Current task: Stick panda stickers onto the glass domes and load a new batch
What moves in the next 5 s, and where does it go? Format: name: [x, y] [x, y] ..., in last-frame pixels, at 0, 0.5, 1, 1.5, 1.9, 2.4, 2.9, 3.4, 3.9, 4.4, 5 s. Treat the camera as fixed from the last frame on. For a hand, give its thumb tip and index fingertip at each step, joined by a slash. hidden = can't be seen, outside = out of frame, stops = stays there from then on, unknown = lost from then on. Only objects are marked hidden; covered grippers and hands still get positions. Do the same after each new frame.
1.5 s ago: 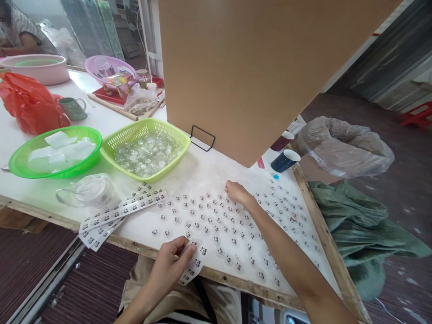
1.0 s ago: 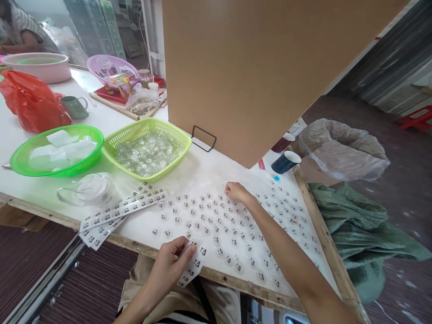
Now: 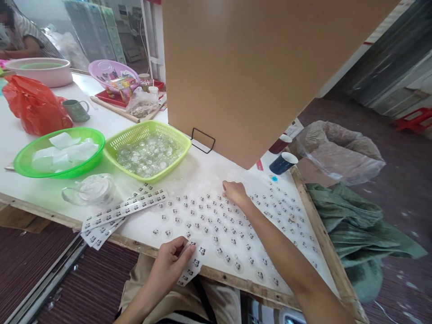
panda sticker strip: [192, 264] [193, 263] [194, 261] [196, 260] [196, 253] [195, 269] [203, 267] [201, 268] stops
small panda sticker: [225, 190] [229, 192] [234, 191] hidden hidden hidden hidden hidden hidden hidden hidden
small panda sticker: hidden hidden hidden hidden hidden [204, 237] [202, 235] [253, 195] [249, 188] [246, 189] [256, 186]
left hand: [194, 245]/[184, 259] [194, 244]/[183, 259] [196, 242]/[186, 257] [198, 242]/[188, 257] [196, 235]/[187, 250] [198, 239]/[194, 249] [202, 240]/[194, 254] [203, 244]/[196, 257] stops
right hand: [226, 193]/[226, 191] [230, 192]/[230, 194] [235, 191]/[232, 192] [239, 195]/[235, 194] [201, 243]/[202, 235] [204, 238]/[205, 244] [205, 235]/[208, 218] [252, 195]/[265, 190] [249, 188]/[256, 182] [246, 189]/[248, 180] [256, 185]/[256, 187]

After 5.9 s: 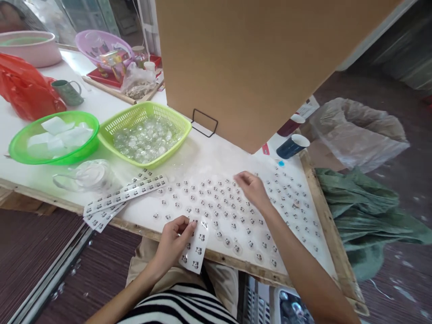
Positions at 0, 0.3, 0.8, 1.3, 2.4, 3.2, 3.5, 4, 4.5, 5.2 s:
panda sticker strip: [196, 246] [195, 240] [193, 242] [196, 248] [198, 256] [197, 254] [196, 254] [197, 256] [197, 254] [197, 247]
small panda sticker: hidden hidden [202, 218] [207, 204] [270, 171] [261, 173] [262, 173] [275, 171] [270, 173] hidden
left hand: [196, 223]/[190, 235] [195, 219]/[190, 232] [194, 219]/[193, 226] [199, 222]/[194, 232] [203, 228]/[192, 242] [202, 227]/[191, 241] [201, 228]/[191, 242] [203, 230]/[192, 243] [203, 228]/[192, 241] [197, 223]/[189, 238]
right hand: [235, 178]/[235, 182] [199, 221]/[203, 223] [202, 218]/[202, 218] [207, 211]/[209, 204] [270, 168]/[282, 163] [262, 172]/[269, 163] [263, 172]/[270, 162] [276, 169]/[276, 171] [270, 173]/[271, 174] [228, 204]/[226, 204]

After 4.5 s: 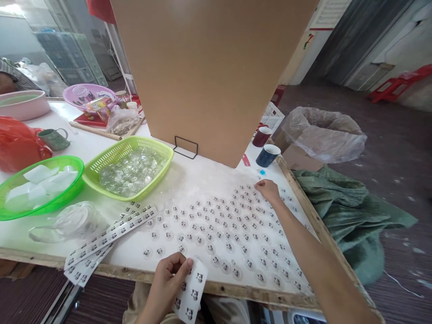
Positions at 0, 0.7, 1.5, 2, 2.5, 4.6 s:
panda sticker strip: [190, 292] [189, 283] [188, 281] [190, 280] [198, 279] [191, 285]
small panda sticker: hidden hidden [197, 264] [200, 259] [200, 240] [255, 175]
right hand: [256, 186]/[257, 187] [215, 227]/[215, 226] [195, 266]/[200, 270] [204, 255]/[205, 259] [204, 237]/[209, 221] [254, 173]/[254, 176]

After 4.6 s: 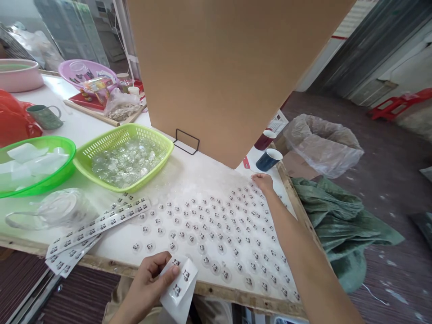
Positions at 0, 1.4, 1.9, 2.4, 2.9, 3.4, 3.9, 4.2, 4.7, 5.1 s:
panda sticker strip: [180, 287] [178, 281] [178, 274] [179, 298] [175, 303] [177, 298] [177, 296] [179, 295] [177, 288] [176, 284]
small panda sticker: [253, 177] [240, 176] hidden hidden hidden hidden hidden hidden hidden hidden
small panda sticker: hidden hidden hidden hidden [185, 250] [188, 241] [233, 193] [248, 179] [243, 176] [241, 176]
left hand: [180, 264]/[166, 281] [177, 260]/[161, 275] [177, 248]/[163, 265] [180, 254]/[177, 260] [177, 252]/[169, 268] [180, 251]/[168, 268] [183, 255]/[170, 270] [182, 255]/[171, 269] [179, 252]/[167, 266] [178, 248]/[167, 264]
right hand: [252, 176]/[252, 179] [241, 175]/[241, 171] [228, 195]/[224, 195] [184, 255]/[187, 260] [187, 250]/[187, 255] [190, 241]/[189, 229] [234, 192]/[244, 181] [248, 176]/[255, 170] [242, 175]/[247, 168] [239, 174]/[245, 167]

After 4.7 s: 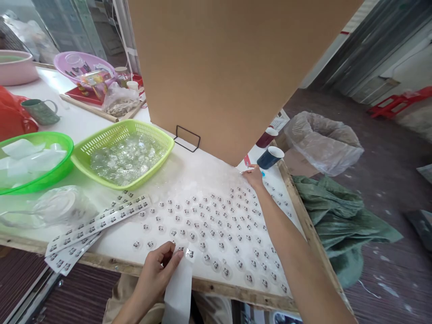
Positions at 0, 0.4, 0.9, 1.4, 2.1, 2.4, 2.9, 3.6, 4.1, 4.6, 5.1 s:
panda sticker strip: [179, 286] [178, 283] [174, 286] [174, 284] [171, 296] [173, 298] [175, 302] [178, 299] [177, 296] [173, 297] [173, 295]
small panda sticker: hidden hidden hidden hidden hidden [182, 247] [176, 248] [246, 184] [242, 184] [239, 179] [238, 180]
left hand: [180, 250]/[168, 264] [180, 247]/[168, 262] [175, 249]/[163, 264] [174, 250]/[163, 265] [173, 250]/[167, 263] [172, 250]/[164, 266] [175, 252]/[166, 270] [177, 259]/[170, 271] [176, 256]/[169, 267] stops
right hand: [243, 172]/[248, 166] [240, 172]/[246, 165] [248, 174]/[248, 177] [244, 179]/[246, 176] [178, 251]/[183, 256] [182, 249]/[182, 252] [179, 247]/[181, 231] [245, 184]/[251, 178] [242, 185]/[244, 177] [239, 178]/[239, 180] [237, 180]/[238, 182]

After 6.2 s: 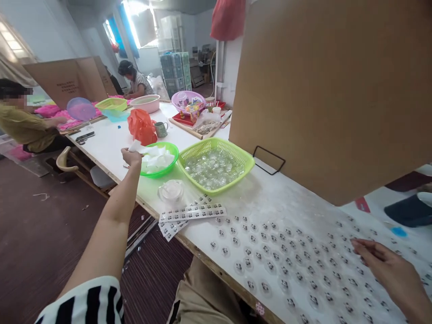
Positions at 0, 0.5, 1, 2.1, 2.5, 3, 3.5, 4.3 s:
panda sticker strip: [140, 148] [160, 155] stops
panda sticker strip: [192, 213] [192, 213] [193, 213] [232, 262] [239, 282] [238, 276] [238, 274] [234, 268]
small panda sticker: hidden hidden hidden hidden hidden [257, 251] [259, 239] [257, 216]
left hand: [141, 143]/[137, 143] [160, 170]/[157, 162] [193, 215]/[194, 217] [220, 255]/[220, 261] [239, 259]/[238, 254] [239, 249]/[237, 256] [239, 254]/[238, 263] [237, 254]/[234, 264]
right hand: [352, 243]/[354, 243] [336, 236]/[339, 237] [303, 235]/[302, 236] [252, 258]/[247, 244] [249, 255]/[248, 259] [262, 253]/[261, 260] [264, 238]/[272, 230] [260, 215]/[259, 206]

